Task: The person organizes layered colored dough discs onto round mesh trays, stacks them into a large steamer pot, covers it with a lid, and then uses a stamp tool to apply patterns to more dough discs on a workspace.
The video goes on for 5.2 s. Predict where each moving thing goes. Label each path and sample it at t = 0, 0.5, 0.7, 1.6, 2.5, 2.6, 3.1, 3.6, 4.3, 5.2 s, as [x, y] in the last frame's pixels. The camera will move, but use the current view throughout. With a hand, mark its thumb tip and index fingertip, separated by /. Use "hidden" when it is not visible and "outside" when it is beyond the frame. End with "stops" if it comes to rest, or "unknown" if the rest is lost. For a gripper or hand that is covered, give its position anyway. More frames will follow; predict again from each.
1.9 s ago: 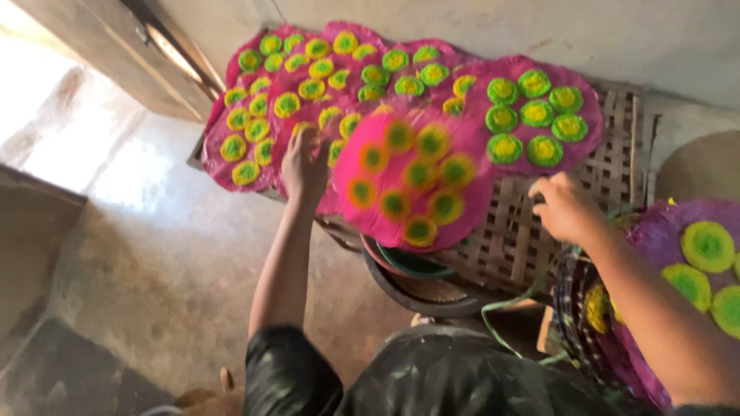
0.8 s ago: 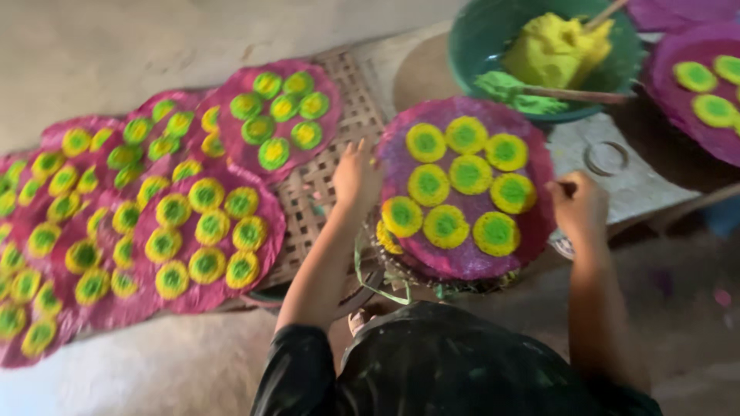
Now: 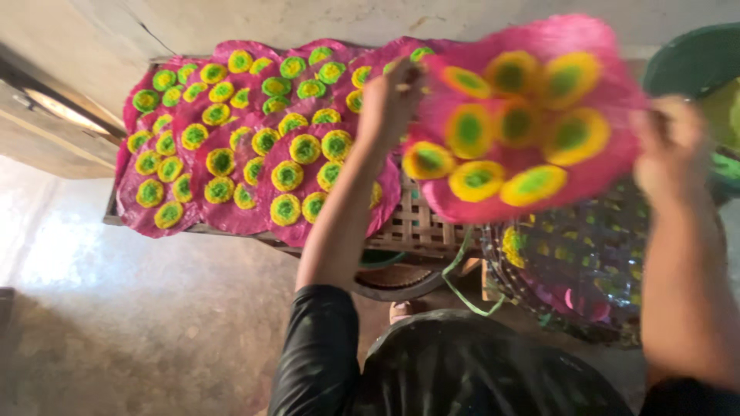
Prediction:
pink mesh sheet of yellow dough discs: [517, 125] [393, 156] stops
round woven bamboo tray: [584, 248] [584, 248] [584, 248] [699, 103] outside stops
small green plastic cup: hidden hidden hidden [674, 214] [701, 224] [705, 223] [556, 160] [607, 308] outside outside
small blue plastic cup: hidden hidden hidden [579, 162] [579, 162] [579, 162] [560, 164] [595, 303] hidden hidden
left hand: [421, 83]/[421, 77] [331, 194]/[327, 183] [419, 215]/[423, 200] [465, 167]/[470, 158] [424, 213]/[422, 201] [414, 212]/[411, 199] [365, 212]/[365, 200] [435, 204]/[439, 191] [517, 215]/[512, 192] [543, 174]/[536, 165]
right hand: [638, 121]/[645, 117] [613, 199]/[624, 179] [694, 259]/[711, 250] outside [673, 232]/[728, 203] [674, 231]/[729, 195] [542, 172]/[556, 136] [583, 312]/[621, 274] outside [717, 241]/[723, 244]

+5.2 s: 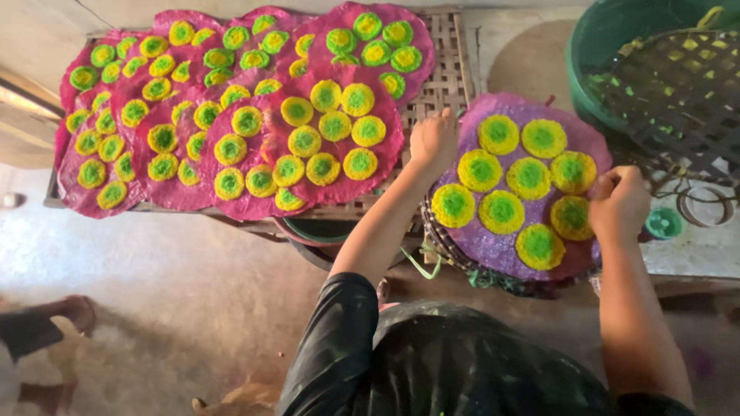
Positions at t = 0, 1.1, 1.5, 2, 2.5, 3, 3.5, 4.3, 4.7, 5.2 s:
purple mesh sheet of yellow dough discs: [527, 183] [410, 44] stops
woven tray with thin teal strings: hidden [497, 187] [497, 187] [507, 177] [636, 70] [706, 92] stops
small dark blue plastic cup: hidden hidden hidden hidden [581, 166] [590, 165] [484, 153] [499, 237] [667, 208] [660, 196]
left hand: [458, 129]/[452, 122] [300, 108]/[306, 109] [379, 165]/[384, 142] [415, 156]/[412, 145] [427, 122]/[433, 102] [354, 189]/[353, 174] [333, 190]/[331, 176] [411, 176]/[414, 161] [425, 158]/[423, 139] [411, 138]/[409, 126]
right hand: [604, 182]/[608, 184] [526, 79]/[523, 63] [651, 246]/[654, 238] [586, 228]/[584, 232] [723, 165]/[722, 156] [586, 188]/[618, 174] [473, 164]/[498, 136] [491, 260]/[512, 222] [635, 222]/[683, 201] [587, 199]/[597, 191]

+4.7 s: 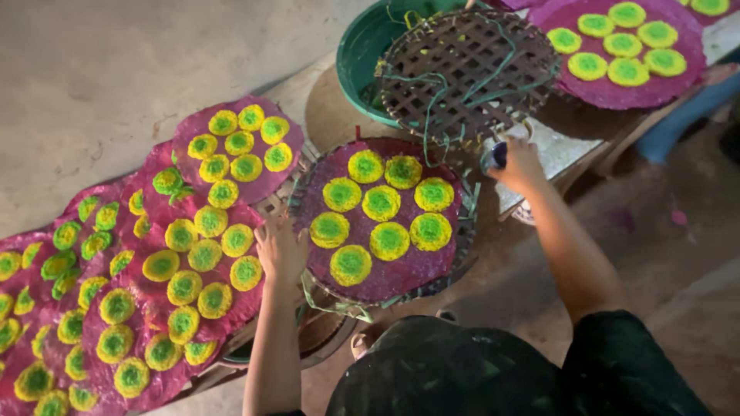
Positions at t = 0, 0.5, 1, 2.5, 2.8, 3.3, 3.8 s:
magenta mesh sheet of yellow dough discs: [380, 211] [370, 213] [381, 207] [218, 269] stops
woven tray with green and red straps: hidden hidden hidden [373, 218] [362, 242] [407, 95] [451, 95]
small dark blue plastic cup: [497, 156] [480, 168] stops
left hand: [306, 234]/[293, 220] [284, 222]/[274, 213] [295, 209]/[290, 200] [300, 254]/[288, 246] [267, 276]/[261, 265] [289, 141]/[286, 125] [298, 221]/[288, 205]
right hand: [489, 172]/[504, 139] [446, 182]/[448, 172] [448, 170]/[449, 167] [462, 219]/[477, 205] [461, 230]/[459, 225] [515, 102]/[513, 89] [464, 178]/[467, 162]

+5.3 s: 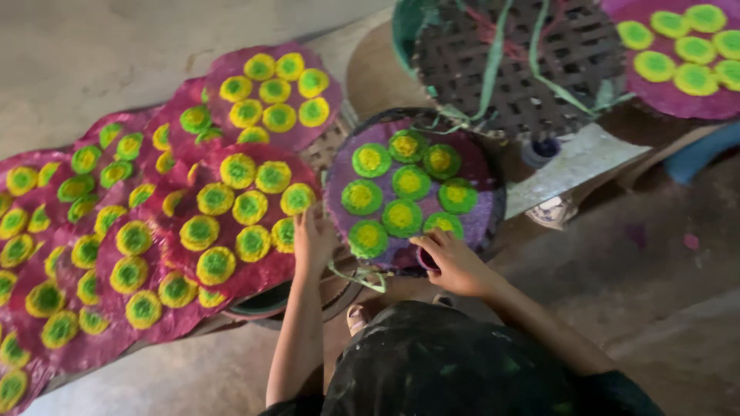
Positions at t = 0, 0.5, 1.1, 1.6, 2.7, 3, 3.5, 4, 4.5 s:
purple mesh sheet of green dough discs: [409, 192] [409, 192] [415, 184] [391, 191] [239, 228] stops
dark rimmed woven tray: hidden hidden hidden [461, 245] [412, 193] [389, 218] [390, 130] [469, 51] [469, 51]
small red plastic cup: [430, 258] [544, 133] [534, 139] stops
small bright blue plastic cup: hidden hidden hidden hidden hidden hidden hidden [459, 159] [412, 210]
small dark blue plastic cup: hidden hidden hidden hidden hidden hidden hidden [353, 153] [363, 245]
left hand: [329, 222]/[322, 207] [336, 215]/[319, 200] [347, 205]/[347, 196] [307, 194]/[305, 180] [335, 215]/[316, 206] [296, 241]/[284, 228] [289, 189]/[276, 171] [368, 160]/[336, 137] [375, 251]/[346, 218]
right hand: [429, 269]/[416, 235] [529, 142]/[554, 117] [482, 174]/[489, 166] [447, 148]/[454, 147] [500, 206]/[507, 197] [496, 218]/[494, 211] [524, 122]/[530, 108] [451, 191]/[449, 167] [418, 224]/[403, 192]

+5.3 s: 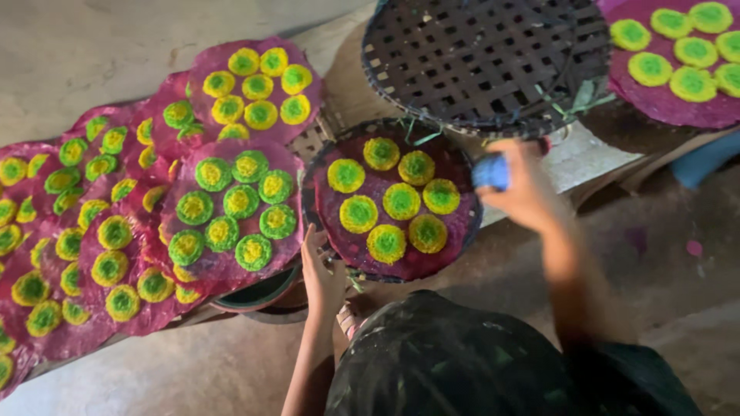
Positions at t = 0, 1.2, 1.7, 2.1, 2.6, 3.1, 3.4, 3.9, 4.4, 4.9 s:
red mesh sheet of eight dough discs: [399, 202] [383, 210] [286, 215] [68, 146] [84, 154] stops
pink mesh sheet of eight dough discs: [691, 53] [691, 53] [691, 53] [691, 53] [691, 53] [691, 53] [691, 53] [691, 53] [691, 53] [723, 80]
wet black woven tray: hidden hidden [386, 198] [386, 198] [386, 198] [358, 222] [316, 238] outside outside outside
small bright blue plastic cup: [491, 172] [535, 171] stops
left hand: [336, 260]/[311, 224] [304, 205]/[298, 202] [192, 196]/[185, 195] outside [244, 204]/[238, 191] [259, 192]/[257, 189] [228, 253]/[233, 236] [588, 204]/[594, 194] outside outside
right hand: [484, 194]/[495, 153] [434, 175]/[442, 164] [343, 145]/[351, 142] [207, 81]/[206, 52] [448, 239]/[477, 233] [423, 281]/[427, 271] [434, 300]/[445, 275] outside outside outside

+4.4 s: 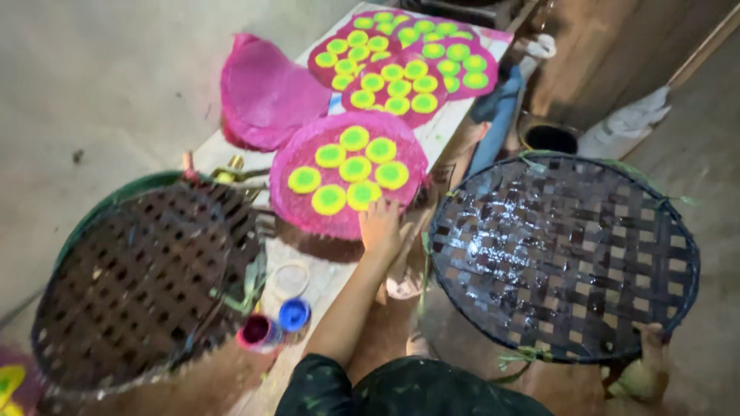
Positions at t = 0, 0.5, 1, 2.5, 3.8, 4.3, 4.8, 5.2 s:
pink mesh sheet of eight dough discs: [353, 171] [356, 171] [360, 148] [343, 191] [354, 172] stops
wet black woven tray: [563, 257] [548, 213] [428, 185] [349, 197] [357, 172] stops
small bright blue plastic cup: [294, 314] [294, 314] [294, 314] [282, 363] [294, 333] [282, 341] [299, 220] [306, 206]
left hand: [410, 225]/[399, 202] [406, 188]/[401, 186] [410, 150]/[403, 145] [277, 408]/outside [329, 247]/[302, 246] [354, 284]/[324, 287] [330, 273]/[305, 269] [322, 224]/[275, 217]
right hand: [658, 318]/[644, 299] [647, 236]/[628, 220] [490, 179]/[483, 163] [304, 376]/[269, 342] [384, 136]/[380, 127] [309, 346]/[277, 324] [309, 234]/[280, 210] [320, 217]/[292, 190]

